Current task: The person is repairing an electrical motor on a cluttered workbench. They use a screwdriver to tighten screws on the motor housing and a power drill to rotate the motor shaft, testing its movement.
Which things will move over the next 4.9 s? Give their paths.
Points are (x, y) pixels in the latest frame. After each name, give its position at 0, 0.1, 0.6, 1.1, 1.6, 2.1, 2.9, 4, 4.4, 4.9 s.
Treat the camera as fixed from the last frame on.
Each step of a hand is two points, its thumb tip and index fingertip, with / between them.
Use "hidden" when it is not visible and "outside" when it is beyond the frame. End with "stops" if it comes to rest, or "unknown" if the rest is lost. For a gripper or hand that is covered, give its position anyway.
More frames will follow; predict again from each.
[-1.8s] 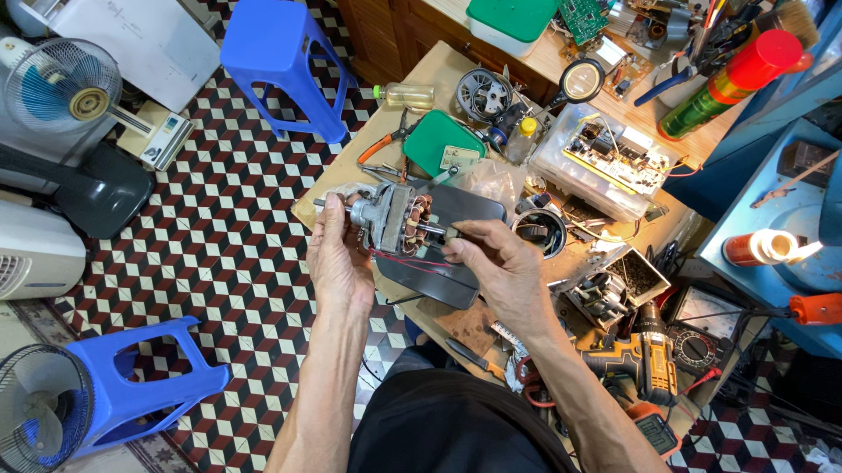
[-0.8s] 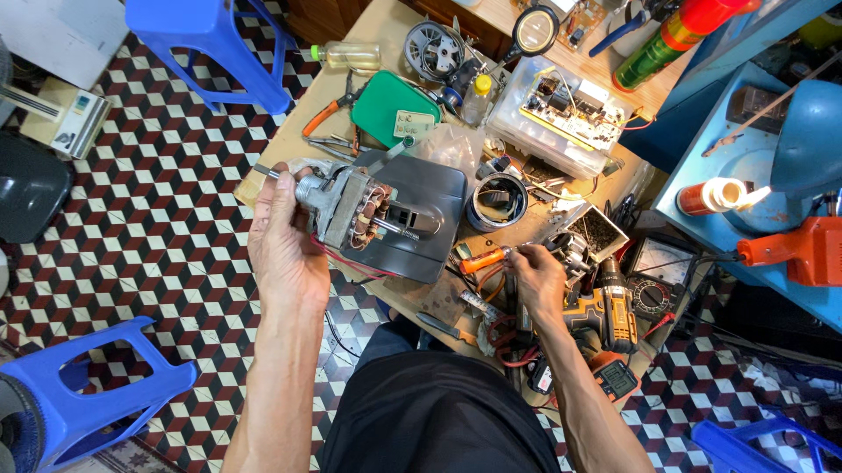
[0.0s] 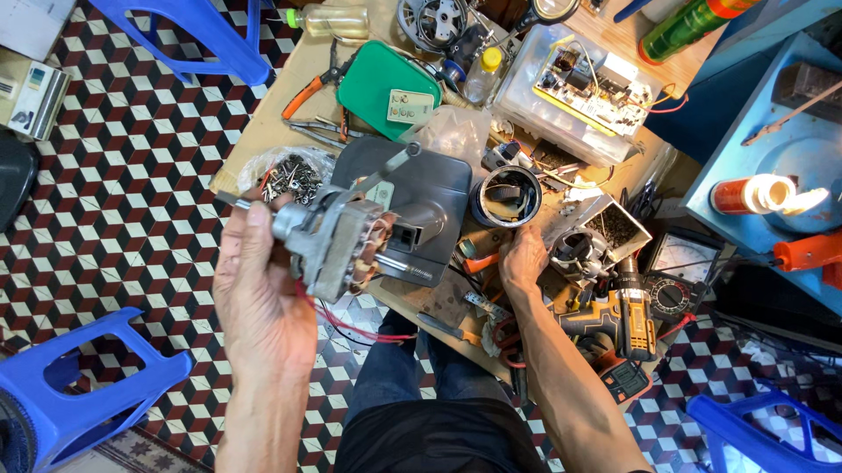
fan motor with copper windings and shaft: (337, 246) (335, 248) (331, 255) (337, 264) (349, 274) (348, 277) (352, 278) (360, 285) (352, 253) (357, 248)
small dark washer: hidden hidden hidden hidden (518, 277) (479, 285) (444, 316) hidden hidden hidden
left hand: (253, 216)/(256, 201) (254, 216)/(256, 199) (250, 217)/(260, 203) (254, 223)/(268, 210) (270, 237)/(281, 219) (259, 248)/(269, 222) (264, 249)/(276, 230) (275, 247)/(285, 237) (260, 229)/(276, 213) (273, 223)/(286, 226)
right hand: (510, 239)/(516, 229) (510, 235)/(518, 224) (503, 245)/(514, 237) (504, 239)/(512, 239) (533, 283)/(524, 277) (495, 293)/(481, 284) (457, 337)/(460, 304) (397, 305)/(396, 282) (411, 303)/(417, 272) (388, 270)/(389, 256)

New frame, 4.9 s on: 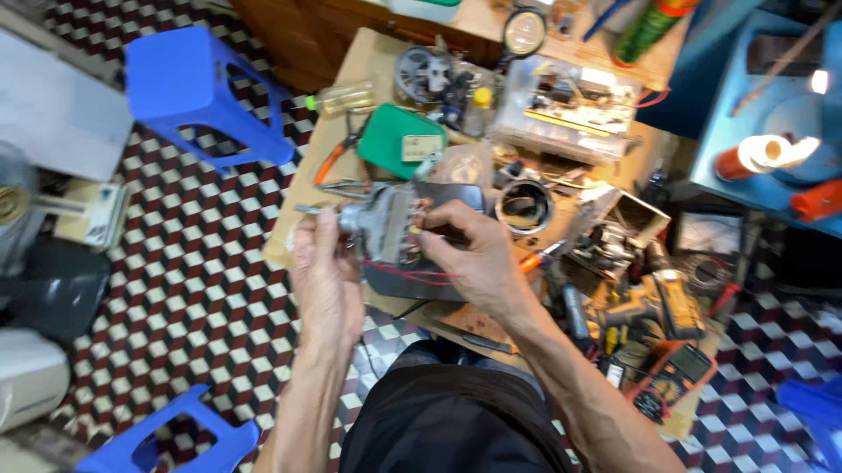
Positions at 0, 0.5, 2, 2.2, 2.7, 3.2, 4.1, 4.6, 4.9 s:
fan motor with copper windings and shaft: (389, 226) (386, 226) (390, 222) (391, 221) (388, 223) (376, 224) (359, 227) (346, 236) (345, 235)
small ring spacer: hidden hidden hidden hidden hidden (548, 239) (679, 189) (696, 178) (699, 178)
left hand: (325, 211)/(334, 214) (321, 207)/(328, 204) (319, 192)/(327, 190) (320, 191)/(327, 192) (320, 190)/(327, 193) (315, 193)/(321, 203) (311, 207)/(329, 215) (300, 219)/(315, 226) (301, 218)/(314, 224)
right hand: (416, 236)/(415, 227) (552, 242)/(551, 238) (544, 233)/(538, 234) (545, 232)/(540, 234) (531, 237)/(534, 231) (560, 246)/(554, 239) (700, 197)/(694, 187) (705, 183)/(701, 183) (708, 181)/(702, 182)

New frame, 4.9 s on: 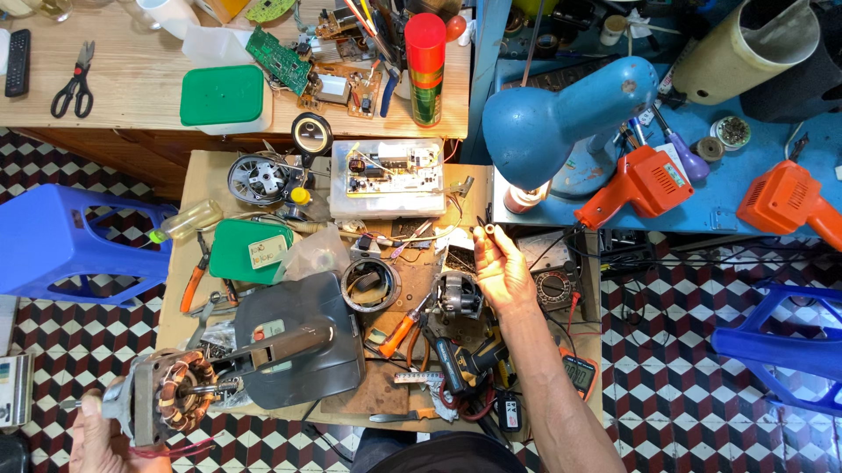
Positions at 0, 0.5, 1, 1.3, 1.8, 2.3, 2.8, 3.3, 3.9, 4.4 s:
fan motor with copper windings and shaft: (155, 398) (162, 389) (170, 378) (166, 382) (170, 378) (175, 380) (174, 375) (155, 371) (157, 367) (155, 375)
small ring spacer: (489, 229) (453, 238) (229, 381) (225, 385) hidden hidden hidden hidden hidden hidden
left hand: (90, 406)/(111, 404) (86, 397)/(99, 403) (82, 394)/(103, 383) (76, 400)/(92, 387) (85, 394)/(104, 383) (90, 389)/(106, 373) (94, 393)/(110, 388) (71, 397)/(86, 387) (70, 388)/(81, 363) (74, 393)/(87, 378)
right hand: (497, 230)/(494, 231) (471, 240)/(469, 232) (227, 394)/(229, 369) (227, 401)/(229, 372) (193, 411)/(190, 390) (198, 414)/(204, 375) (178, 401)/(172, 375) (385, 310)/(388, 298) (390, 308)/(394, 293) (368, 315)/(371, 308)

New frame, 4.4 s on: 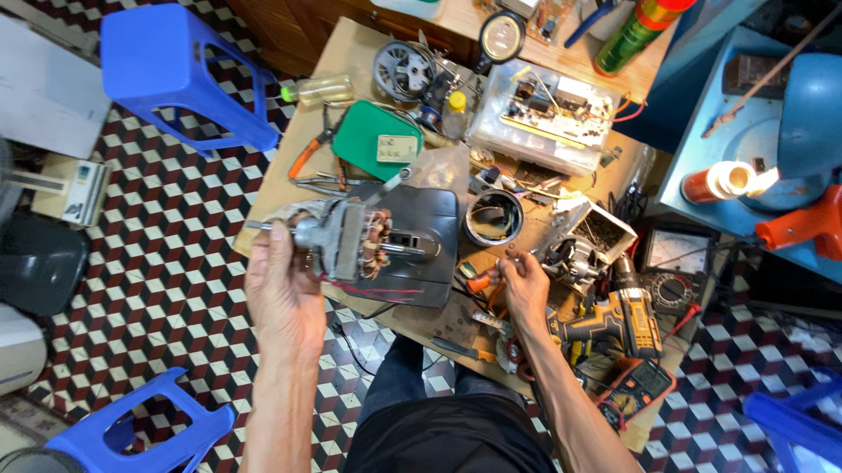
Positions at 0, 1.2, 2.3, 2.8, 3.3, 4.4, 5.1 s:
motor end housing with gearbox and capacitor: (575, 263) (575, 263) (575, 263) (575, 263) (575, 263) (582, 233) (453, 232)
small thin washer: (507, 259) (420, 260) hidden hidden hidden hidden hidden
left hand: (280, 230)/(286, 219) (279, 242)/(286, 231) (278, 238)/(288, 238) (275, 240)/(285, 236) (264, 246)/(268, 238) (268, 237)/(275, 236) (270, 230)/(278, 230)
right hand: (503, 255)/(503, 249) (425, 276)/(424, 247) (393, 267)/(396, 232) (391, 261)/(392, 240) (711, 302)/(676, 296) (576, 272)/(595, 234) (473, 277)/(446, 224)

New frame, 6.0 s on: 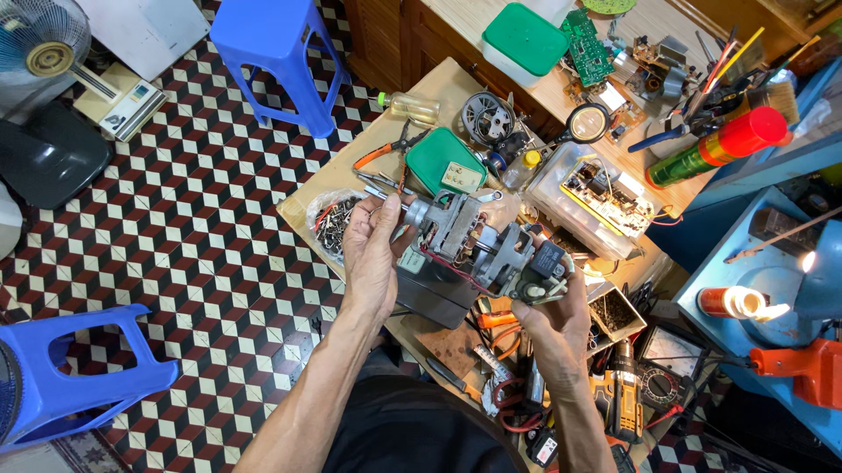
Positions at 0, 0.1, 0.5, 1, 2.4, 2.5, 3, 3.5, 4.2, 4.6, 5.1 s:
motor end housing with gearbox and capacitor: (522, 264) (523, 264) (526, 264) (524, 265) (511, 260) (511, 258) (507, 261) (510, 258) (510, 264) (507, 271) (513, 272)
left hand: (389, 202)/(392, 201) (390, 201)/(391, 203) (388, 203)/(390, 199) (388, 203)/(389, 202) (442, 282)/(416, 194) (442, 280)/(417, 195) (445, 285)/(417, 195) (454, 275)/(419, 191) (384, 209)/(392, 205) (392, 209)/(398, 201) (390, 204)/(397, 210)
right hand: (521, 306)/(546, 249) (520, 302)/(548, 251) (523, 303)/(549, 256) (510, 308)/(540, 244) (501, 300)/(524, 246) (502, 298)/(523, 247) (497, 298)/(519, 254) (496, 298)/(519, 255) (497, 302)/(520, 250) (498, 310)/(522, 252) (493, 309)/(542, 231)

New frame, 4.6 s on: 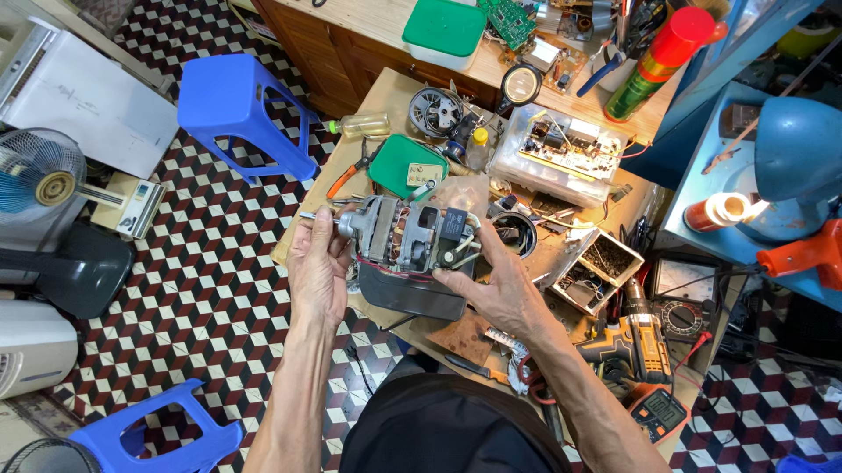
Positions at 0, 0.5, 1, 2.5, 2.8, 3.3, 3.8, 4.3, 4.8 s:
fan motor with copper windings and shaft: (382, 230) (385, 228) (391, 221) (366, 223) (394, 218) (366, 227) stops
motor end housing with gearbox and capacitor: (437, 239) (440, 238) (447, 229) (443, 230) (444, 228) (430, 236) (430, 238) (432, 235) (420, 237)
left hand: (322, 213)/(330, 204) (320, 209)/(330, 213) (322, 208)/(334, 216) (352, 268)/(342, 189) (331, 286)/(312, 274) (343, 286)/(366, 172) (352, 284)/(370, 179) (359, 272)/(373, 181) (354, 273)/(377, 189)
right hand: (439, 278)/(452, 218) (430, 277)/(463, 193) (434, 268)/(458, 200) (430, 263)/(458, 197) (425, 264)/(460, 200) (408, 274)/(448, 202) (410, 276)/(450, 202) (412, 273)/(450, 200) (399, 273)/(438, 196)

